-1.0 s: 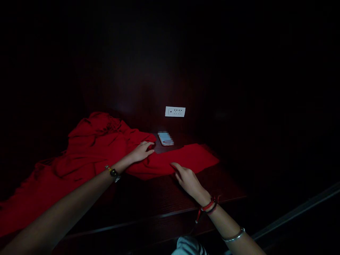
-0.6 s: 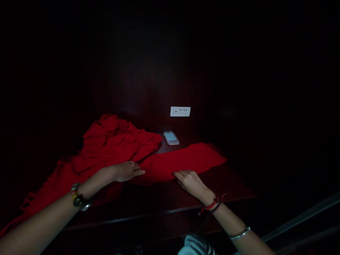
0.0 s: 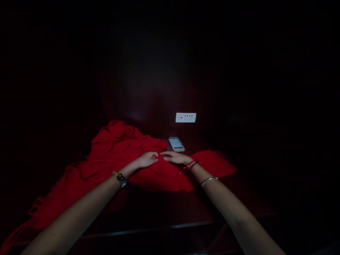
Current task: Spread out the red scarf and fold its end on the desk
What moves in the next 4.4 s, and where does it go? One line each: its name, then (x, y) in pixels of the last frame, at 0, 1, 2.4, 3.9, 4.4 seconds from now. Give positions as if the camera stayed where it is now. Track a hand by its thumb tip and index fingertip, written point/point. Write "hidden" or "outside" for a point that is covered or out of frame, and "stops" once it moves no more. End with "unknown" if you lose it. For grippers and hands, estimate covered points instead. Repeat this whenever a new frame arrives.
red fringed scarf: (121, 159) (125, 166) (123, 163) (126, 165) (126, 166)
left hand: (157, 160)/(156, 162) (138, 150)/(136, 143) (172, 169)/(174, 161) (179, 184)/(182, 180) (179, 180)/(178, 181)
right hand: (163, 159)/(159, 157) (170, 150)/(169, 153) (189, 191)/(185, 189) (195, 176)/(193, 176) (191, 181)/(188, 180)

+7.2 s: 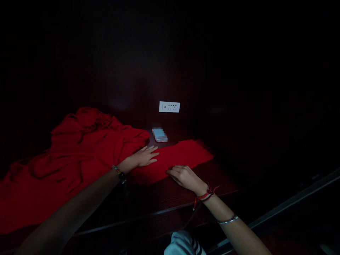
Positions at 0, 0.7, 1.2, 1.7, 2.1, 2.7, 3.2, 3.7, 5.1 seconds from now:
red fringed scarf: (98, 157) (95, 161) (95, 161) (94, 160) (95, 159) (92, 151) (93, 158) stops
left hand: (157, 161)/(160, 155) (150, 171)/(157, 169) (153, 172)/(156, 169) (154, 165)/(154, 165) (147, 168)/(152, 163) (121, 175)/(125, 171) (148, 173)/(148, 174) (148, 177)/(145, 178) (148, 168)/(155, 160)
right hand: (171, 176)/(168, 175) (173, 170)/(172, 170) (174, 168)/(172, 169) (165, 171)/(164, 165) (163, 166)/(161, 166) (163, 169)/(163, 169) (164, 171)/(163, 171) (161, 177)/(159, 176) (165, 188)/(162, 189)

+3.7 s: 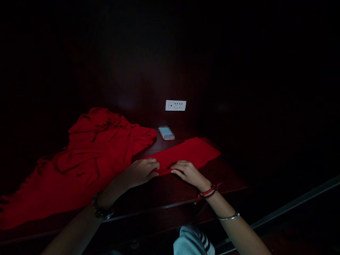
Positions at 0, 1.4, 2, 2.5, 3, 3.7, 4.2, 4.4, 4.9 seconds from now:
left hand: (159, 172)/(156, 173) (157, 164)/(164, 156) (154, 171)/(164, 165) (158, 171)/(167, 164) (159, 166)/(168, 160) (166, 166)/(173, 162) (169, 182)/(170, 176) (165, 178)/(165, 179) (167, 170)/(167, 173)
right hand: (171, 172)/(169, 171) (175, 183)/(171, 184) (175, 182)/(172, 184) (175, 182)/(171, 184) (175, 182)/(172, 184) (177, 182)/(172, 177) (185, 177)/(180, 174) (186, 176)/(181, 173) (182, 171)/(181, 172)

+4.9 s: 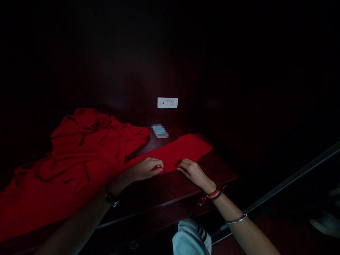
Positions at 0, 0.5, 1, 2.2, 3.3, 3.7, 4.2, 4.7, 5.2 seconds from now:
red fringed scarf: (97, 157) (96, 157) (97, 155) (99, 155) (97, 158) (95, 159) (96, 155) (99, 147) (120, 140)
left hand: (162, 168)/(162, 172) (160, 165)/(160, 170) (161, 168)/(161, 172) (164, 160)/(168, 153) (155, 181)/(158, 174) (151, 184)/(154, 184) (150, 155)/(149, 155) (166, 129)/(168, 127) (186, 122)/(187, 120)
right hand: (177, 169)/(176, 169) (178, 167)/(177, 167) (180, 167)/(176, 167) (181, 170)/(179, 173) (175, 175)/(172, 173) (168, 180)/(167, 179) (170, 178)/(167, 178) (192, 155)/(186, 152) (209, 140)/(204, 138)

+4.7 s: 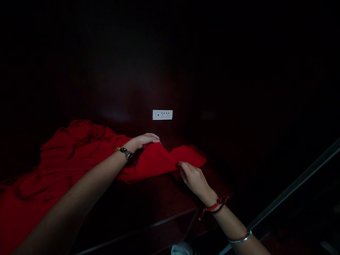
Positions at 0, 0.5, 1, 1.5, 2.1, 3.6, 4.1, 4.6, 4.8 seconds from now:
red fringed scarf: (88, 161) (112, 153) (125, 156) (127, 156) (124, 155) (103, 165) (104, 163) (101, 159) (101, 160)
left hand: (159, 142)/(160, 140) (179, 134)/(181, 132) (186, 132)/(188, 129) (186, 130)/(189, 127) (184, 141)/(182, 142) (182, 177)/(178, 156) (166, 168)/(168, 161) (165, 145)/(169, 144) (168, 146)/(171, 145)
right hand: (183, 169)/(177, 166) (201, 153)/(197, 151) (211, 146)/(206, 144) (213, 146)/(209, 144) (206, 154)/(204, 154) (208, 161)/(207, 157) (187, 170)/(181, 168) (189, 156)/(187, 155) (187, 160)/(185, 151)

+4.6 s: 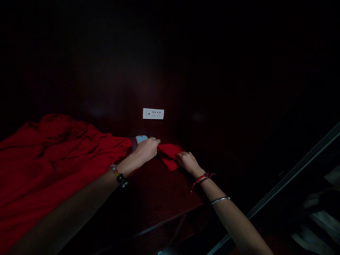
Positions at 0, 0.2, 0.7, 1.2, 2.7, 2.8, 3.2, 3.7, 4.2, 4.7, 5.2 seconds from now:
red fringed scarf: (77, 161) (76, 163) (73, 167) (79, 165) (82, 164) (81, 165) (80, 164) (79, 166) (79, 165) (76, 169) (75, 170)
left hand: (154, 147)/(158, 145) (156, 147)/(160, 146) (149, 164)/(155, 160) (154, 151)/(151, 148) (143, 171)/(159, 156) unknown
right hand: (178, 158)/(177, 156) (176, 162)/(174, 153) (179, 163)/(175, 160) (182, 151)/(178, 150) (174, 162)/(169, 157) (175, 158)/(170, 156) (178, 160)/(176, 160) (174, 160)/(172, 156) (174, 160)/(172, 158) (164, 177)/(162, 166) (164, 173)/(160, 168)

